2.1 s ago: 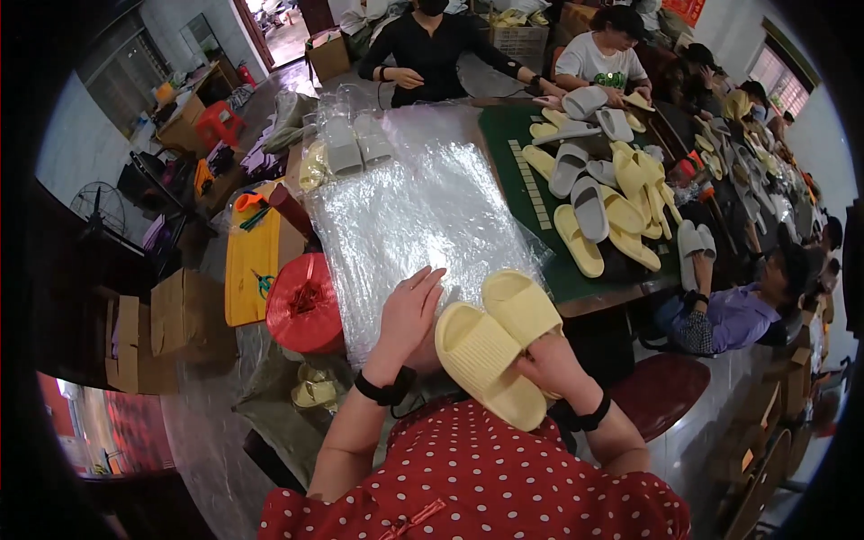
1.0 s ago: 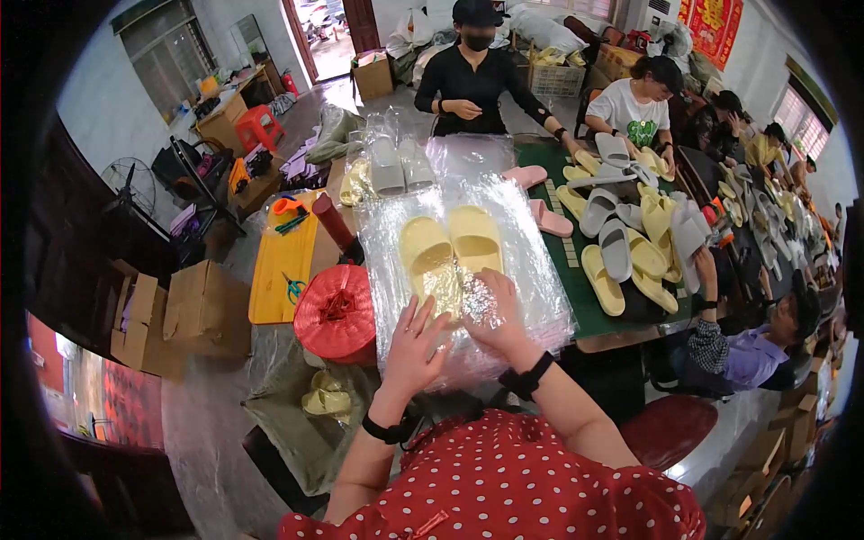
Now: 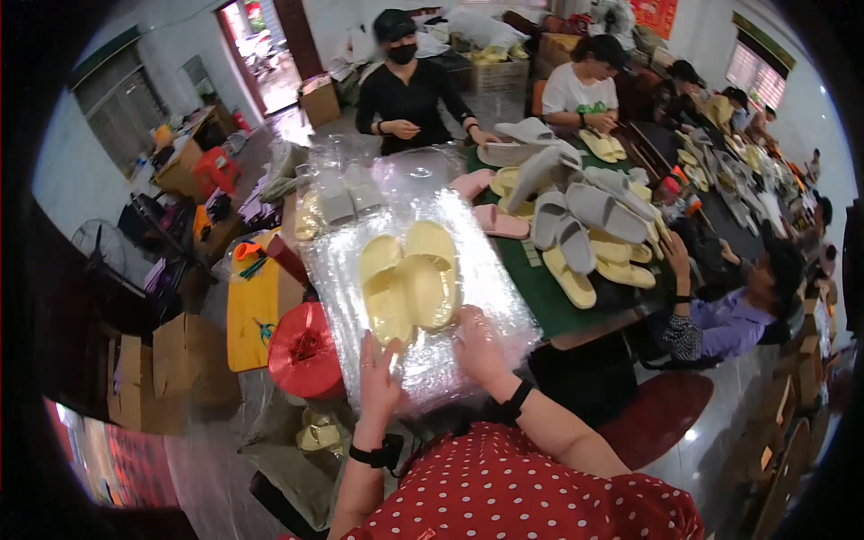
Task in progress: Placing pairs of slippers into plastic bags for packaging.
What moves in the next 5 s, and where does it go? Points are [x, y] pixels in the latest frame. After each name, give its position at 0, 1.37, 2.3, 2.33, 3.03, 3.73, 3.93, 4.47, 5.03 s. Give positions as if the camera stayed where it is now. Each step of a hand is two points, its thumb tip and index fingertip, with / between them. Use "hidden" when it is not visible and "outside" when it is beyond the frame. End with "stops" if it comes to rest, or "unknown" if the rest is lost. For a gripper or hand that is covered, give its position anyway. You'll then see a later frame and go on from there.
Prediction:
pair of yellow slippers: [409, 281] [411, 292] [411, 292] [411, 292] [411, 292] [411, 292] [411, 292] [411, 292] [423, 295]
left hand: [392, 376]/[395, 342] [354, 381]/[351, 352] [394, 401]/[376, 362] [394, 404]/[378, 366] [399, 388]/[403, 367] [363, 346]/[376, 350] [373, 341]/[379, 345] [401, 354]/[393, 326] [408, 352]/[373, 331]
right hand: [453, 337]/[457, 318] [490, 329]/[484, 303] [489, 351]/[478, 338] [487, 351]/[478, 339] [507, 313]/[502, 317] [504, 306]/[503, 317] [500, 307]/[508, 302] [431, 362]/[422, 335] [456, 324]/[468, 302]

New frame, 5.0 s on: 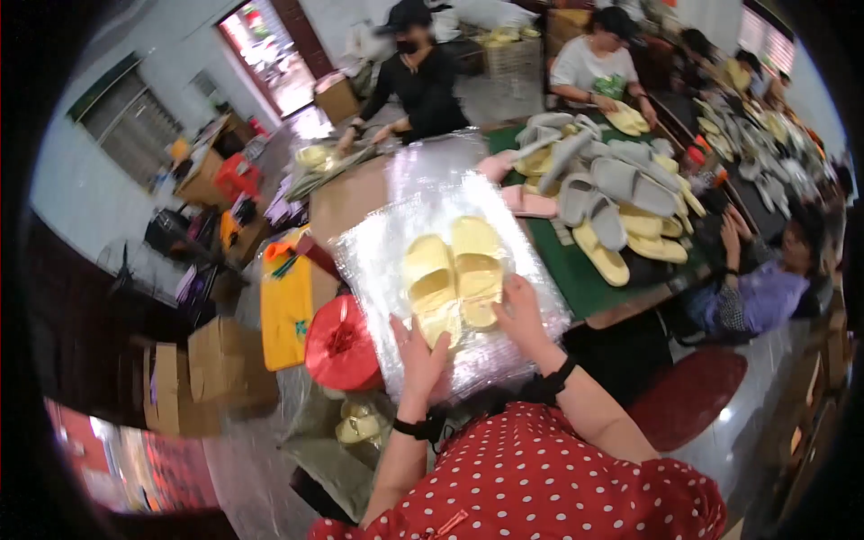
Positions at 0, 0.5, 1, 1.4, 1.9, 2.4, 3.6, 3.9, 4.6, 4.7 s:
pair of yellow slippers: [454, 278] [460, 269] [462, 274] [289, 377] [326, 465] [350, 435] stops
clear plastic bag: [452, 281] [459, 269] [465, 273] [296, 378] [332, 465] [352, 436] stops
pair of gray slippers: [636, 182] [636, 182] [636, 182] [636, 182] [636, 182] [636, 182] [624, 177] [611, 174] [450, 294] [472, 277]
left hand: [442, 337]/[406, 318] [444, 332]/[417, 304] [453, 348]/[441, 319] [321, 417]/[312, 406] [336, 466]/[330, 469] [364, 374]/[351, 358] [452, 358]/[435, 332] [454, 355]/[436, 330] [470, 358]/[450, 333] [474, 352]/[450, 324]
right hand: [489, 306]/[500, 283] [500, 304]/[515, 274] [488, 314]/[497, 294] [491, 305]/[494, 285] [496, 309]/[497, 294] [479, 320]/[481, 305] [631, 177]/[637, 172] [621, 175]/[625, 176] [463, 295]/[469, 284] [487, 274]/[493, 270]

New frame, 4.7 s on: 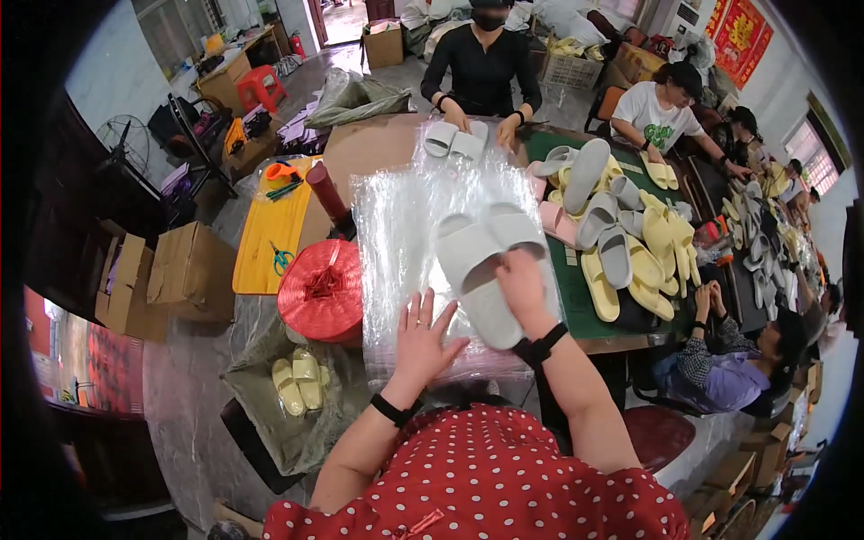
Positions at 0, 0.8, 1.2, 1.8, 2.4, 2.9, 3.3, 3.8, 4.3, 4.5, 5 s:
pair of gray slippers: [489, 267] [601, 360] [527, 370] [488, 300] [471, 261] stops
clear plastic bag: [445, 263] [459, 268] [454, 269] [461, 276] [460, 272] [465, 272] [464, 277] [464, 280] [462, 262] [465, 262] [460, 267]
left hand: [465, 341]/[451, 305] [467, 326]/[469, 304] [460, 300]/[460, 296] [496, 341]/[501, 335] [445, 351]/[439, 311] [422, 351]/[408, 310] [398, 359]/[404, 323] [407, 366]/[435, 345] [413, 318]/[415, 328] [419, 312]/[412, 326] [414, 318]/[407, 333]
right hand: [503, 268]/[510, 267] [605, 374]/[614, 358] [546, 392]/[547, 370] [497, 316]/[500, 310] [466, 294]/[486, 270] [567, 317]/[571, 311] [561, 335]/[564, 317] [559, 354]/[545, 342] [556, 309]/[554, 317] [553, 305]/[559, 299] unknown

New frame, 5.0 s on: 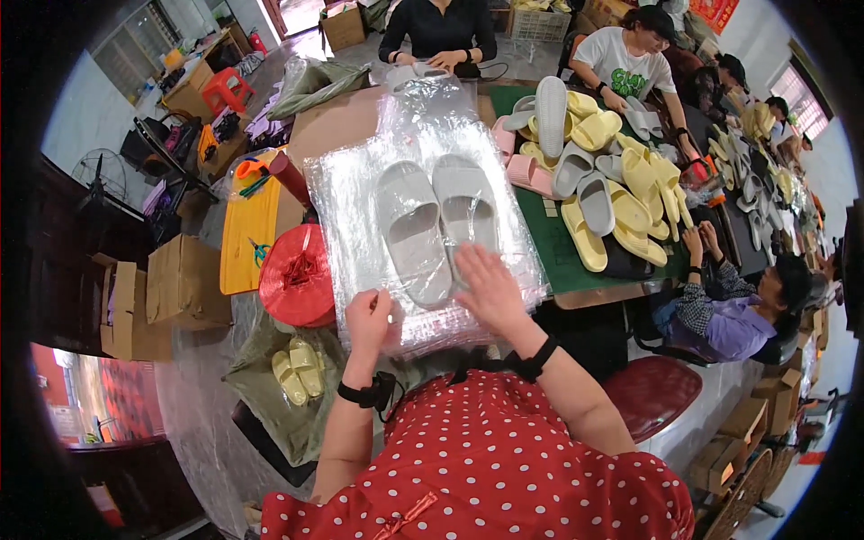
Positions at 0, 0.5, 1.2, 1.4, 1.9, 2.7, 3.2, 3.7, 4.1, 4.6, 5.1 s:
pair of gray slippers: [439, 228] [439, 228] [442, 221] [443, 199] [420, 217] [260, 371] [344, 383] hidden hidden hidden hidden
clear plastic bag: [432, 232] [433, 229] [438, 223] [439, 202] [419, 220] [265, 373] [348, 384] hidden hidden hidden hidden
pair of gray slippers: [595, 204] [595, 204] [595, 204] [595, 204] [595, 204] [595, 204] [595, 204] [595, 204] [595, 204] [593, 204] [637, 173]
left hand: [386, 290]/[383, 306] [440, 295]/[426, 258] [418, 279]/[390, 252] [413, 281]/[391, 256] [423, 292]/[410, 264] [281, 386]/[271, 390] [347, 376]/[348, 376] [296, 318]/[271, 312] [446, 289]/[434, 254] stops

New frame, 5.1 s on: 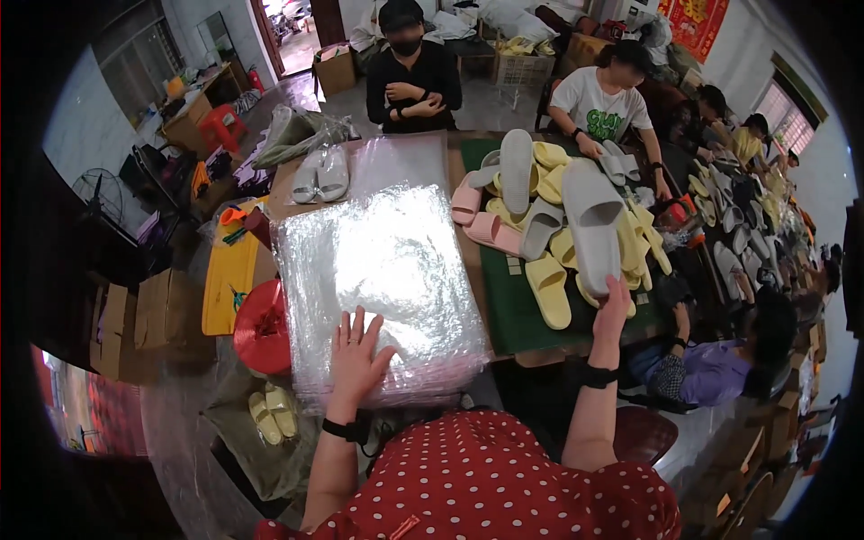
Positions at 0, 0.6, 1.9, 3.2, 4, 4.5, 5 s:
pair of gray slippers: [594, 227] [366, 292] [370, 288] [502, 369] [477, 394] [433, 396] [403, 358]
clear plastic bag: [381, 292] [381, 292] [381, 292] [373, 289] [372, 300] [374, 300] [370, 311]
left hand: [392, 350]/[378, 318] [382, 358]/[378, 323] [396, 362]/[388, 327] [378, 358]/[378, 329] [371, 356]/[382, 340] [374, 344]/[386, 334] [400, 392]/[417, 370]
right hand: [612, 276]/[612, 265] [415, 324]/[408, 309] [369, 300]/[394, 281] [519, 375]/[531, 361] [498, 401]/[510, 382] [447, 402]/[460, 397] [421, 359]/[432, 349]

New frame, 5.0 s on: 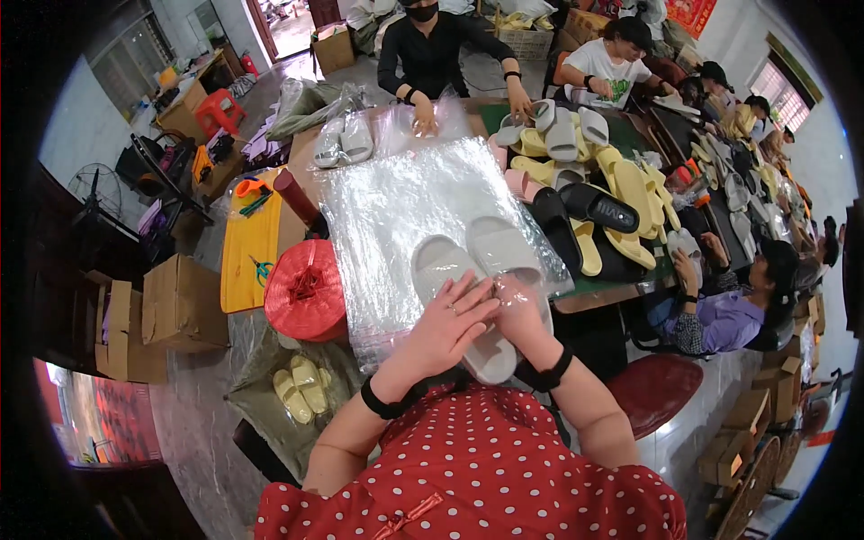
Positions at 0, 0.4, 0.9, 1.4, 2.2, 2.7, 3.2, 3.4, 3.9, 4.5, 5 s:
pair of gray slippers: [481, 290] [451, 225] [444, 227] [444, 227] [444, 227] [444, 227] [444, 227] [441, 230] [460, 212] [436, 209] [227, 367]
clear plastic bag: [439, 250] [441, 244] [437, 244] [439, 243] [439, 222] [433, 237] [435, 240] [434, 240] [452, 219] [439, 214] [245, 366]
left hand: [479, 326]/[495, 302] [460, 334]/[478, 317] [367, 296]/[370, 308] [405, 298]/[373, 301] [376, 294]/[385, 288] [379, 310]/[376, 293] [434, 291]/[398, 259] [425, 283]/[376, 261] [433, 275]/[400, 242] [432, 289]/[414, 261] [276, 393]/[263, 391]
right hand: [484, 299]/[494, 288] [439, 221]/[454, 218] [544, 336]/[543, 343] [519, 277]/[523, 280] [542, 245]/[538, 243] [539, 266]/[531, 246] [471, 295]/[476, 255] [481, 278]/[493, 246] [491, 270]/[499, 248] [484, 272]/[497, 247] [473, 261]/[471, 250]

